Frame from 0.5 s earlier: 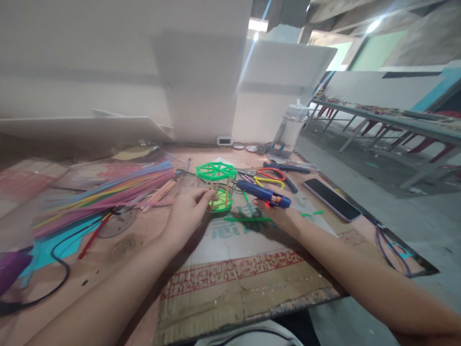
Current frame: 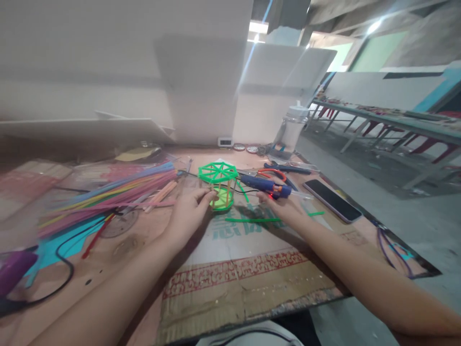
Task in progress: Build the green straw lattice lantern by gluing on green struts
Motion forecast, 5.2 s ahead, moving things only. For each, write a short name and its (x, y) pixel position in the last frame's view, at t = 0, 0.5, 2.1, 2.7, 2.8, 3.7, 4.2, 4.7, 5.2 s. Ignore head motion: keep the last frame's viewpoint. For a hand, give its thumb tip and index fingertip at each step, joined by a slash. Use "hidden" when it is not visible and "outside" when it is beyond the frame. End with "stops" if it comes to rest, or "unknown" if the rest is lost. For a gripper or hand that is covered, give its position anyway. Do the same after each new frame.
blue hot glue gun: (267, 185) (254, 147) (224, 154) stops
long green straw: (274, 220) (274, 220) (274, 220) (267, 218) (262, 208) (249, 194) (250, 191) (251, 192) (256, 193)
left hand: (214, 192)/(215, 201) (212, 194)/(216, 198) (216, 202)/(218, 203) (214, 210)/(211, 217) (212, 207)/(209, 211) (224, 199)/(223, 203) (226, 196)/(225, 200) stops
right hand: (256, 190)/(263, 195) (251, 154)/(252, 155) (241, 158)/(242, 154) (248, 217)/(248, 220) (253, 207)/(250, 211) (240, 198)/(237, 201) (244, 194)/(240, 197) (244, 194)/(240, 196) (243, 189)/(243, 188)

